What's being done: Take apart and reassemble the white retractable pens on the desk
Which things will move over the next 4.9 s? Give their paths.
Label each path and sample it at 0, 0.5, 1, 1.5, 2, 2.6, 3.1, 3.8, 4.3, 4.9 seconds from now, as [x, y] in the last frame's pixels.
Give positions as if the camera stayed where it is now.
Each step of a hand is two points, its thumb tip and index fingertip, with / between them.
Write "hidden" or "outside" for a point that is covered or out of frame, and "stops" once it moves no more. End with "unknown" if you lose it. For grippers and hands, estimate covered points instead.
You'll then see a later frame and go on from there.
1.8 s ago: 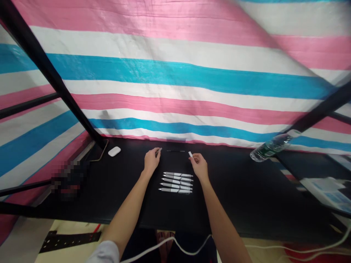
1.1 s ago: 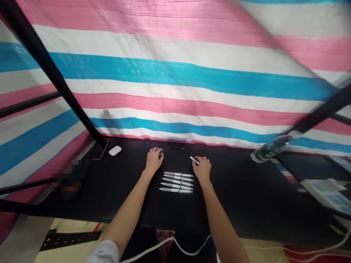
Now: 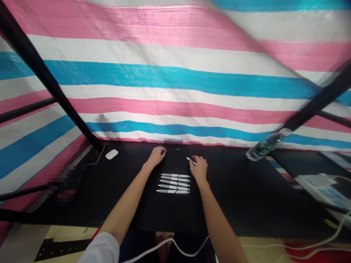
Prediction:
thin pen ink refill: [173, 150] [175, 160] [174, 159] [175, 156] [174, 157] [190, 152] [186, 153] [178, 155] [175, 157] [187, 153]
left hand: [164, 152]/[167, 152] [169, 161]/[171, 161] [169, 159]/[169, 158] [168, 157]/[167, 155] [170, 157]/[169, 158] [163, 152]/[164, 154] [165, 153]/[165, 155] [169, 158]/[169, 156] [171, 160]/[171, 159] [159, 156]/[159, 153]
right hand: [192, 160]/[192, 157] [184, 157]/[183, 156] [184, 157]/[182, 158] [186, 155]/[183, 154] [186, 156]/[183, 155] [199, 152]/[198, 153] [197, 152]/[196, 154] [190, 153]/[188, 153] [186, 154]/[184, 155] [194, 152]/[192, 153]

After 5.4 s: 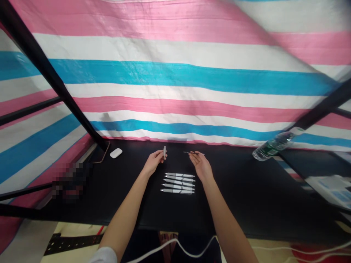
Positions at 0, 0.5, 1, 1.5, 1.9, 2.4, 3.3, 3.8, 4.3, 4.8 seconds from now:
white retractable pen (barrel): hidden hidden hidden [199, 163] [195, 157] [194, 156] [193, 153] [191, 153] [184, 156] [184, 156]
grey pen grip tip: [165, 152] [168, 153] [173, 154] [175, 157] [174, 154] [173, 154] [171, 153] [172, 154] [172, 156] hidden
thin pen ink refill: [192, 153] [192, 153] [184, 154] [181, 157] [184, 154] [182, 154] [180, 152] [181, 154] hidden hidden
left hand: [165, 153]/[167, 152] [165, 152]/[165, 150] [170, 154]/[169, 152] [174, 157]/[173, 155] [171, 155]/[170, 153] [169, 154]/[169, 152] [168, 153]/[167, 152] [169, 154]/[169, 153] [171, 153]/[169, 160] [173, 155]/[173, 155]
right hand: [199, 151]/[197, 152] [198, 151]/[196, 152] [195, 152]/[193, 153] [185, 157]/[181, 156] [193, 156]/[192, 152] [195, 159]/[194, 159] [199, 152]/[197, 152] [197, 152]/[195, 153] [190, 155]/[188, 155] [191, 154]/[190, 155]

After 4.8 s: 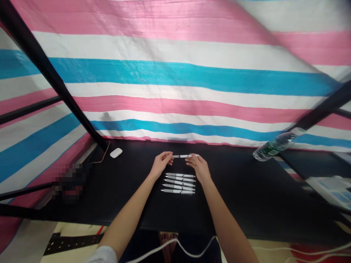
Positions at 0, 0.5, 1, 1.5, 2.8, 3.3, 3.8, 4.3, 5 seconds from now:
white retractable pen (barrel): [185, 156] [185, 156] [184, 157] [184, 156] [183, 155] [195, 160] [199, 157] [185, 159] hidden
left hand: [173, 155]/[173, 155] [175, 157]/[174, 155] [174, 157]/[174, 157] [174, 157]/[173, 159] [174, 156]/[174, 154] [169, 150]/[171, 150] [169, 151]/[171, 154] [176, 161]/[176, 162] [184, 186]/[185, 169]
right hand: [192, 154]/[190, 155] [193, 153]/[192, 155] [193, 154]/[191, 155] [193, 154]/[191, 154] [191, 154]/[190, 153] [209, 150]/[205, 152] [216, 152]/[212, 158] [192, 151]/[190, 154] [183, 158]/[182, 165]

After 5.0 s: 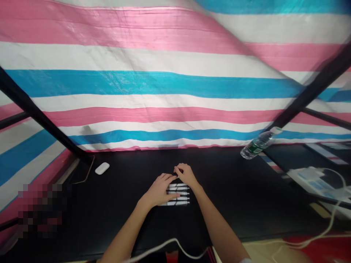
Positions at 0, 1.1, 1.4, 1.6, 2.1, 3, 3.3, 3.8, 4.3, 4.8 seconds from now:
bunch of white pens: [175, 194] [175, 167] [172, 166] [173, 166] [174, 167] [175, 168] [175, 169] [173, 168] [173, 168] [173, 181]
left hand: [179, 197]/[179, 178] [172, 166]/[172, 159] [168, 164]/[168, 158] [168, 165]/[168, 157] [169, 165]/[170, 158] [171, 170]/[172, 168] [168, 168]/[169, 167] [167, 174]/[168, 172] [169, 168]/[168, 159] [171, 182]/[173, 174]
right hand: [175, 166]/[175, 174] [177, 168]/[178, 158] [175, 169]/[175, 159] [175, 169]/[175, 160] [177, 169]/[175, 160] [178, 171]/[178, 159] [185, 167]/[180, 164] [180, 173]/[179, 172] [176, 171]/[177, 158] [174, 185]/[173, 175]

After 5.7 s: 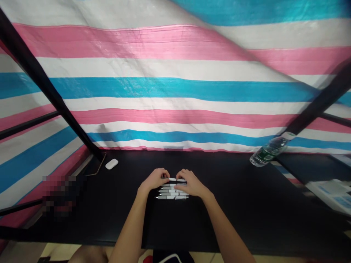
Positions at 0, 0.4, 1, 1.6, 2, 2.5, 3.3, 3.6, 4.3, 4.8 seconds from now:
white retractable pen (barrel): [174, 180] [176, 170] [177, 160] [175, 159] [176, 158] [178, 158] [178, 158] [178, 158] [177, 161] [179, 164]
left hand: [169, 179]/[170, 179] [170, 166]/[170, 170] [169, 159]/[168, 160] [165, 156]/[166, 157] [165, 157]/[166, 159] [166, 157]/[167, 158] [168, 158]/[168, 158] [169, 159]/[168, 157] [168, 157]/[167, 163] [169, 158]/[170, 161]
right hand: [176, 186]/[177, 181] [182, 170]/[182, 171] [186, 160]/[185, 160] [184, 157]/[183, 158] [184, 158]/[184, 158] [186, 157]/[186, 157] [186, 156]/[187, 157] [186, 156]/[187, 156] [181, 161]/[184, 163] [181, 165]/[175, 160]

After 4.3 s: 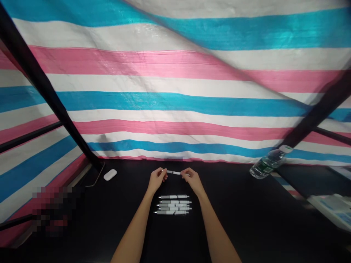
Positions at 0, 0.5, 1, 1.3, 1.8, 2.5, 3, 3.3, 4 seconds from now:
white retractable pen (barrel): [177, 173] [179, 176] [182, 176] [184, 175] [185, 175] [182, 178] [194, 170] [193, 173] [195, 173]
grey pen grip tip: hidden [171, 172] [169, 171] [167, 168] [166, 174] [166, 175] [166, 172] [167, 172] [164, 167]
thin pen ink refill: hidden hidden hidden [175, 171] [177, 169] [174, 176] [180, 179] stops
left hand: [168, 168]/[166, 175] [169, 170]/[170, 172] [168, 169]/[167, 172] [164, 167]/[164, 166] [163, 175]/[165, 174] [172, 175]/[173, 174] [171, 178]/[172, 178] [171, 180]/[172, 179] [164, 168]/[164, 165]
right hand: [181, 173]/[184, 175] [180, 177]/[175, 172] [179, 175]/[175, 173] [182, 174]/[176, 172] [184, 174]/[179, 171] [180, 177]/[175, 175] [194, 168]/[193, 167] [192, 168]/[191, 168] [194, 166]/[191, 165]

